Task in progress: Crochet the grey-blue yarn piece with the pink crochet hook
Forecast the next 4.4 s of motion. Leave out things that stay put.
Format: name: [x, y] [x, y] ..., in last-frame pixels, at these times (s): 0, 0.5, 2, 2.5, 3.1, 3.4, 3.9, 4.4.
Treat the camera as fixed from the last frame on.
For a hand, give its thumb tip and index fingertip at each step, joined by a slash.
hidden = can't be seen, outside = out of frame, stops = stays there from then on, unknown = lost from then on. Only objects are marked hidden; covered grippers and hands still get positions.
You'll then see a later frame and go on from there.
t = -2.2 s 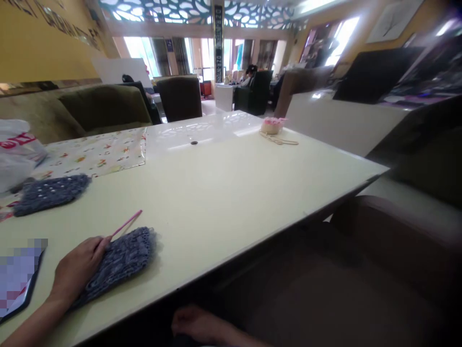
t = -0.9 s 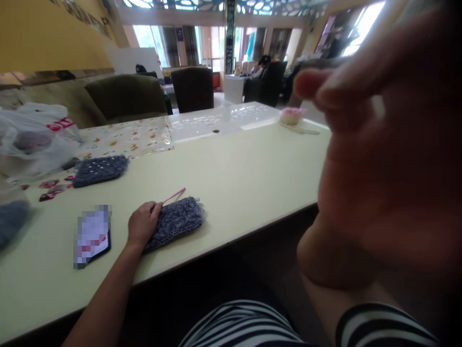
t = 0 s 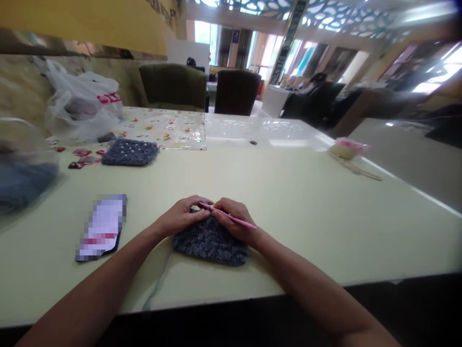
pink crochet hook: [230, 217] [236, 214] [239, 220] [219, 234] [233, 227] [238, 220] [238, 220] [231, 230]
left hand: [210, 212]/[213, 208] [209, 202]/[213, 193] [203, 219]/[214, 201] [208, 212]/[207, 191] [204, 215]/[213, 196] [205, 216]/[214, 198] [211, 214]/[211, 191] [214, 216]/[208, 186]
right hand: [214, 211]/[214, 215] [217, 211]/[216, 211] [219, 218]/[214, 222] [208, 217]/[214, 223] [214, 222]/[216, 223] [221, 214]/[224, 223] [220, 211]/[222, 215] [213, 217]/[220, 224]

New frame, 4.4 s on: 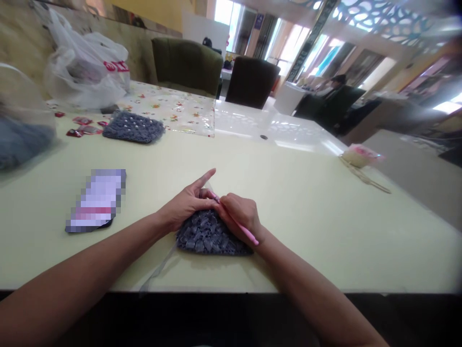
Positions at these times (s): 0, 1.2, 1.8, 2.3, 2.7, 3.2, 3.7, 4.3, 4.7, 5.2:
pink crochet hook: [235, 220] [227, 225] [242, 227] [251, 220] [255, 222] [242, 219] [248, 212] [250, 211] [231, 221] [243, 216]
grey-blue crochet piece with trailing yarn: [209, 233] [204, 232] [203, 237] [205, 240] [203, 244] [211, 246] [217, 235] [216, 231] [210, 230] [210, 227]
left hand: [219, 202]/[215, 171] [218, 202]/[216, 172] [209, 207]/[221, 174] [205, 208]/[226, 186] [204, 210]/[225, 194] [218, 213]/[233, 202] [215, 204]/[225, 195] [213, 200]/[220, 181] [220, 202]/[219, 184] [211, 200]/[221, 184]
right hand: [217, 204]/[224, 213] [217, 201]/[222, 212] [222, 214]/[222, 217] [229, 208]/[230, 218] [232, 211]/[234, 222] [220, 210]/[217, 207] [226, 204]/[222, 202] [227, 205]/[220, 205] [216, 204]/[223, 210] [220, 212]/[222, 207]

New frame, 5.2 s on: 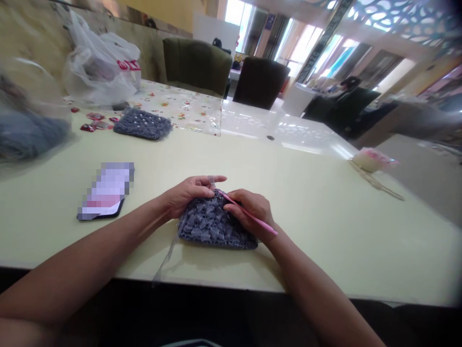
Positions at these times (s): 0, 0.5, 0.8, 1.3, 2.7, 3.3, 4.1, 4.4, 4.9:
pink crochet hook: [248, 213] [246, 214] [250, 209] [232, 217] [249, 214] [253, 207] [233, 221] [240, 222] [255, 213]
grey-blue crochet piece with trailing yarn: [214, 222] [218, 232] [220, 227] [211, 229] [220, 230] [219, 222] [211, 223] [215, 229] [214, 229]
left hand: [216, 196]/[226, 181] [221, 202]/[232, 192] [221, 200]/[224, 181] [226, 196]/[226, 179] [224, 198]/[235, 204] [218, 198]/[227, 178] [222, 194]/[222, 176] [220, 201]/[230, 184] [213, 198]/[226, 183]
right hand: [225, 208]/[227, 203] [227, 202]/[229, 205] [229, 199]/[231, 202] [217, 202]/[227, 207] [229, 201]/[225, 198] [235, 197]/[228, 197] [221, 201]/[225, 209] [220, 212]/[223, 210] [235, 202]/[235, 211]

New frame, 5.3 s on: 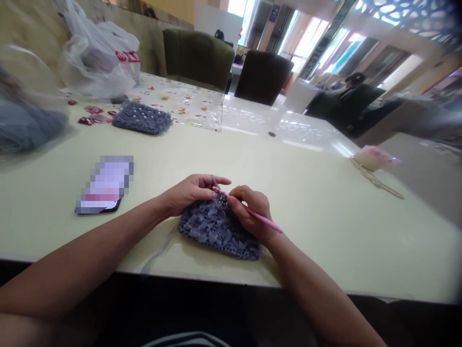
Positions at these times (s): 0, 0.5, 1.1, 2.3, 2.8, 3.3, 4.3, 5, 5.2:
pink crochet hook: [250, 210] [250, 207] [232, 219] [259, 206] [258, 206] [257, 208] [256, 212] stops
grey-blue crochet piece with trailing yarn: [217, 227] [220, 224] [211, 226] [208, 230] [210, 230] [211, 232] stops
left hand: [219, 197]/[231, 183] [221, 193]/[220, 163] [227, 197]/[227, 172] [212, 198]/[228, 178] [217, 199]/[228, 175] [220, 200]/[227, 170] [221, 202]/[229, 170] [213, 196]/[229, 182] [215, 196]/[228, 181]
right hand: [230, 197]/[230, 203] [229, 195]/[231, 199] [221, 198]/[226, 203] [237, 196]/[237, 206] [236, 195]/[236, 205] [233, 197]/[236, 208] [232, 199]/[236, 211] stops

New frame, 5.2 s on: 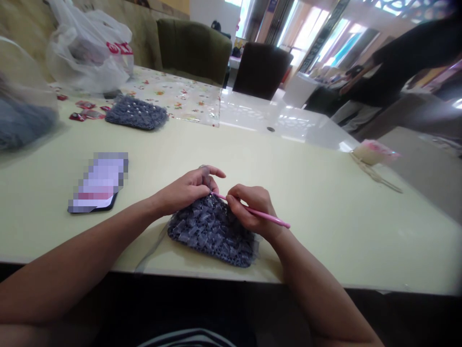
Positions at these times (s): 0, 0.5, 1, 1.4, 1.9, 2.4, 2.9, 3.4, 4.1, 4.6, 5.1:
pink crochet hook: [252, 210] [245, 214] [228, 218] [243, 214] [254, 206] [252, 202] [256, 201] [252, 205] [237, 213] [252, 212] [250, 209]
grey-blue crochet piece with trailing yarn: [211, 230] [211, 232] [208, 224] [206, 226] [206, 229] [217, 223] [216, 221] [214, 218] [211, 213] [213, 219] [215, 226]
left hand: [212, 193]/[225, 178] [221, 193]/[226, 172] [224, 193]/[222, 169] [214, 193]/[224, 165] [213, 195]/[228, 174] [218, 185]/[223, 195] [214, 194]/[226, 173] [212, 192]/[224, 170] [218, 189]/[220, 175] [211, 191]/[225, 168] [217, 195]/[228, 176]
right hand: [229, 198]/[233, 209] [219, 200]/[223, 203] [218, 192]/[225, 200] [223, 205]/[226, 205] [232, 196]/[231, 203] [230, 192]/[227, 192] [233, 190]/[226, 194] [233, 192]/[224, 190] [222, 192]/[228, 201] [225, 201]/[224, 198] [231, 195]/[229, 202]

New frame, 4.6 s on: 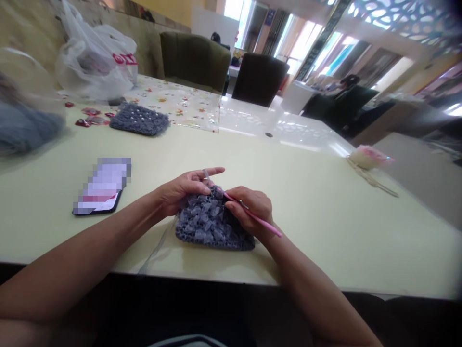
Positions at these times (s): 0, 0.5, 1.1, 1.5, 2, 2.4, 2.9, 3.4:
pink crochet hook: [250, 214] [249, 211] [244, 212] [234, 221] [249, 211] [240, 210] [254, 199] [288, 177]
grey-blue crochet piece with trailing yarn: [213, 221] [215, 228] [218, 231] [211, 227] [207, 222] [219, 234] [226, 218] [257, 194]
left hand: [212, 194]/[224, 171] [217, 198]/[228, 179] [225, 196]/[225, 168] [224, 199]/[230, 183] [206, 191]/[223, 182] [225, 203]/[234, 197] [213, 176]/[217, 181] [172, 139]/[178, 134]
right hand: [225, 204]/[224, 200] [230, 197]/[228, 205] [224, 198]/[227, 203] [219, 200]/[225, 206] [229, 200]/[228, 206] [221, 201]/[217, 192] [237, 186]/[233, 187] [275, 162]/[271, 170]

